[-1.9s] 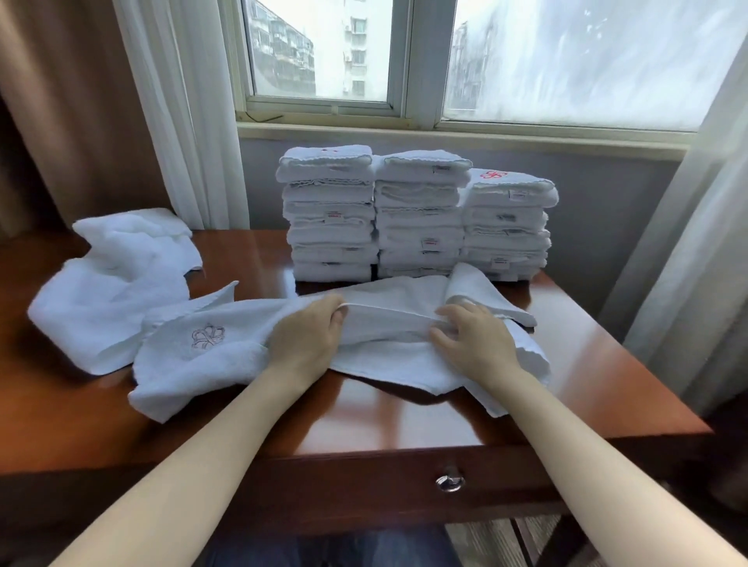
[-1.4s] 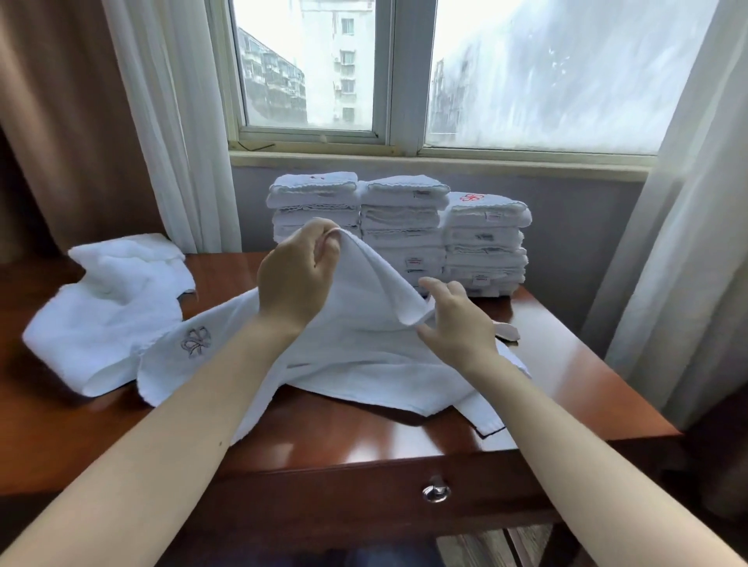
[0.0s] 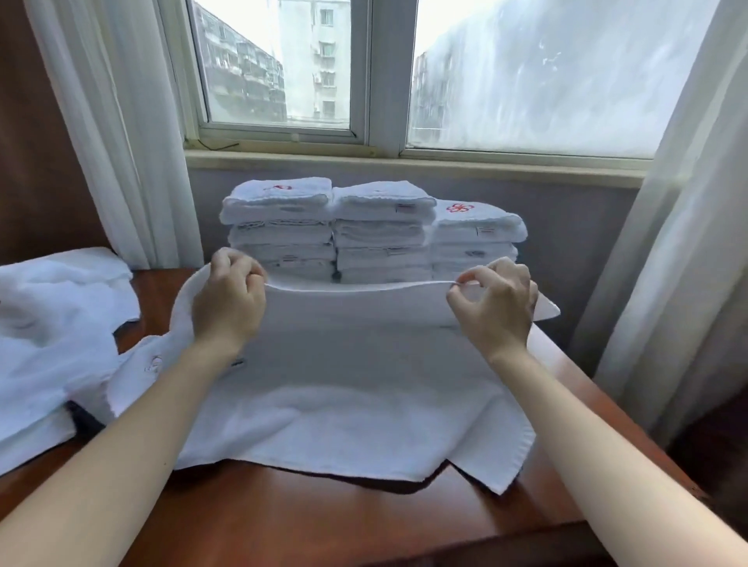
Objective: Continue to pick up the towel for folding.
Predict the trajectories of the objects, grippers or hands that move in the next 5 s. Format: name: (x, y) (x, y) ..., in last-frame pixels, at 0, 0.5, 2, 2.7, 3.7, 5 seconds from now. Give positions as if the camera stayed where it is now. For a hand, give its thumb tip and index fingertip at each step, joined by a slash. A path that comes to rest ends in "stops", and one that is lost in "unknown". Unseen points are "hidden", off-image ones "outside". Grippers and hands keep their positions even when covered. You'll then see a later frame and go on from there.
white towel with red flower logo: (345, 380) (338, 388) (372, 460) (376, 412) (354, 448) (388, 430)
left hand: (245, 273)/(258, 281) (299, 375)/(295, 359) (426, 346)/(422, 348) (424, 282)/(422, 280) (456, 383)/(448, 356) (190, 461)/(178, 446)
right hand: (456, 288)/(457, 286) (431, 377)/(430, 345) (562, 347)/(544, 338) (553, 280)/(551, 281) (493, 373)/(494, 349) (227, 405)/(196, 398)

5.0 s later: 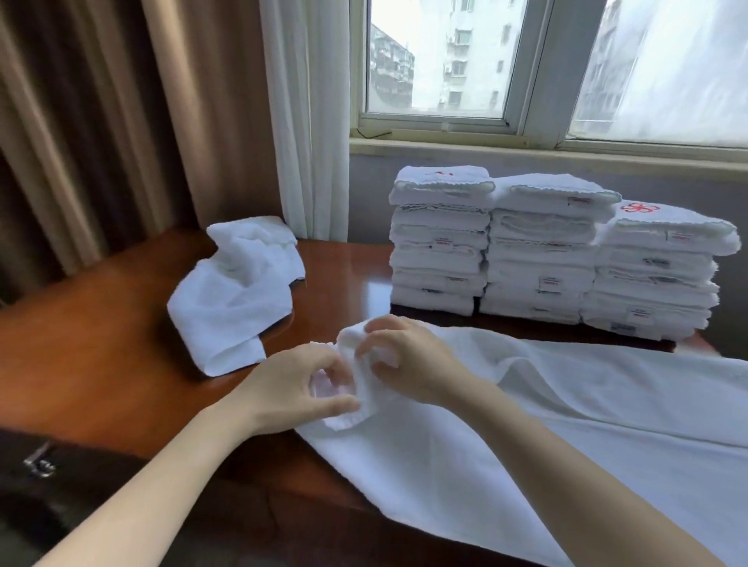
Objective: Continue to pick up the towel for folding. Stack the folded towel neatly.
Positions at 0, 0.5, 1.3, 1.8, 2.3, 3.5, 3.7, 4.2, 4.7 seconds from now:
white towel with red flower logo: (538, 427) (536, 429) (478, 430) (489, 431) (498, 440) (490, 441) (487, 442) (488, 439) (484, 318)
left hand: (358, 400)/(346, 385) (329, 369)/(327, 371) (311, 268)/(306, 233) (324, 259)/(315, 256) (365, 345)/(393, 323) (447, 364)/(436, 348) (415, 354)/(419, 340) (395, 316)/(386, 317) (369, 209)/(366, 210)
right hand: (380, 363)/(356, 351) (377, 351)/(373, 346) (370, 253)/(365, 267) (376, 301)/(378, 307) (448, 334)/(426, 328) (546, 330)/(535, 327) (565, 362)/(558, 337) (616, 361)/(603, 360) (634, 236)/(637, 238)

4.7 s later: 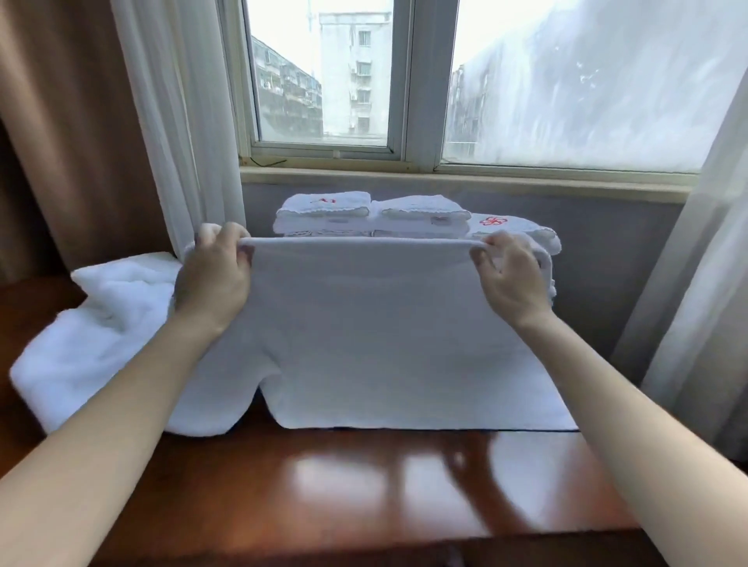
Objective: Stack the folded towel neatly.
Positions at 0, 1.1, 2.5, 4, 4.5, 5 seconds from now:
white towel with red flower logo: (368, 333) (305, 376) (380, 423) (372, 404) (360, 423) (368, 415)
left hand: (244, 242)/(243, 242) (386, 383)/(389, 363) (423, 340)/(421, 330) (388, 333)/(389, 338) (401, 388)/(393, 366) (270, 369)/(267, 352)
right hand: (477, 246)/(482, 247) (475, 374)/(463, 366) (456, 362)/(439, 348) (548, 314)/(534, 320) (513, 360)/(499, 363) (347, 367)/(332, 358)

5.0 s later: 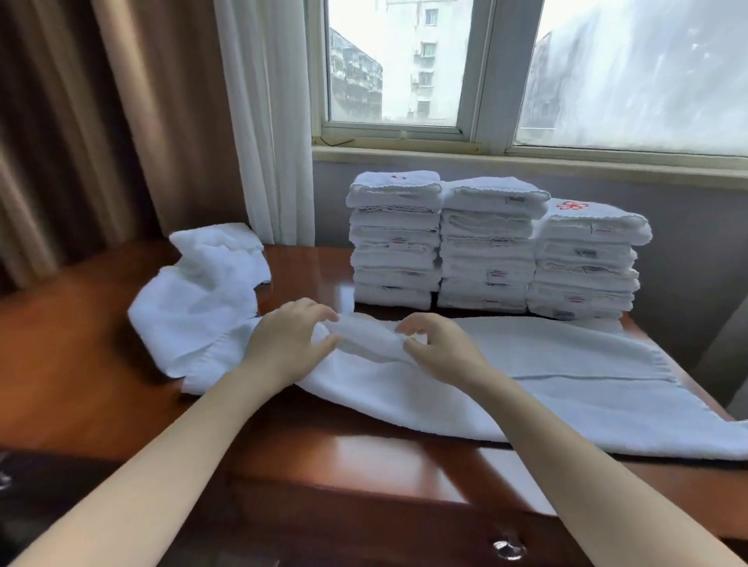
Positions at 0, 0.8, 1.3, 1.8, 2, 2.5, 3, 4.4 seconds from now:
white towel with red flower logo: (427, 386) (378, 379) (390, 367) (410, 373) (397, 366) (359, 367) (367, 378) (416, 399)
left hand: (339, 331)/(335, 316) (231, 377)/(212, 367) (226, 293)/(230, 292) (203, 294)/(239, 278) (172, 281)/(215, 266) (171, 313)/(193, 275) (178, 332)/(172, 296) (92, 356)/(98, 353)
right hand: (409, 339)/(394, 329) (266, 310)/(285, 311) (280, 283)/(270, 296) (295, 286)/(304, 275) (286, 217)/(306, 208) (209, 243)/(221, 241) (236, 299)/(230, 303) (264, 367)/(269, 365)

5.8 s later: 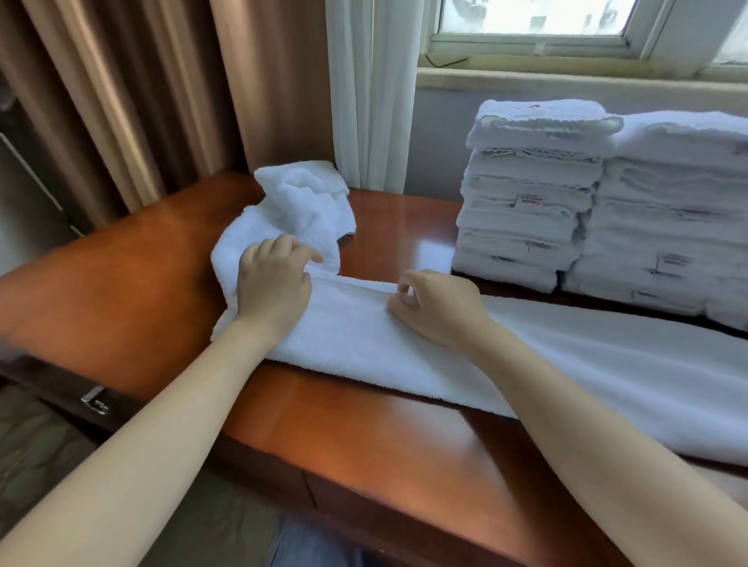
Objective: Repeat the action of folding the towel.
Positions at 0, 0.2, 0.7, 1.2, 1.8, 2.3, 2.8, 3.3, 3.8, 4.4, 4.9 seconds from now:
white towel with red flower logo: (526, 357) (573, 371) (469, 351) (518, 364) (553, 371) (518, 352) (513, 364) (519, 395) (524, 392) (510, 394) (422, 372)
left hand: (300, 272)/(313, 257) (378, 292)/(390, 283) (612, 355)/(604, 331) (731, 396)/(690, 391) outside outside outside outside outside outside (615, 256)/(657, 331)
right hand: (394, 293)/(405, 293) (461, 303)/(456, 287) (688, 362)/(663, 353) outside outside outside outside outside outside outside (635, 325)/(671, 251)

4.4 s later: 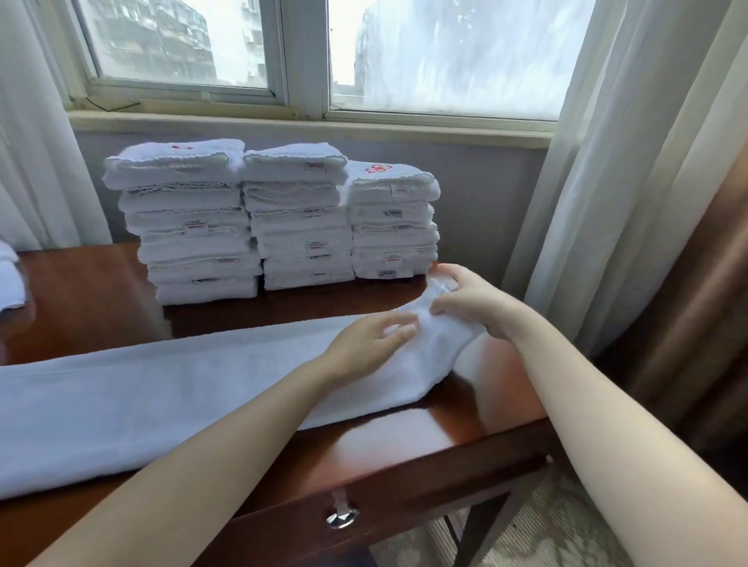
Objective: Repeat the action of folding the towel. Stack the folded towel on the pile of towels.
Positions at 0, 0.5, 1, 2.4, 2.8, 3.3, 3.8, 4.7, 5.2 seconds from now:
white towel with red flower logo: (216, 392) (86, 416) (96, 421) (228, 366) (276, 359) (266, 363) (261, 360) (268, 361) (282, 360)
left hand: (411, 326)/(421, 319) (231, 252)/(285, 296) (196, 358)/(205, 349) (318, 335)/(316, 312) (158, 365)/(156, 337) (67, 389)/(35, 373) (51, 388)/(30, 387) (71, 402)/(15, 381) (109, 317)/(53, 269)
right hand: (433, 306)/(425, 269) (264, 297)/(286, 238) (238, 318)/(233, 281) (354, 321)/(351, 299) (188, 356)/(188, 324) (132, 379)/(142, 344) (132, 382)/(142, 345) (144, 382)/(142, 353) (145, 317)/(137, 320)

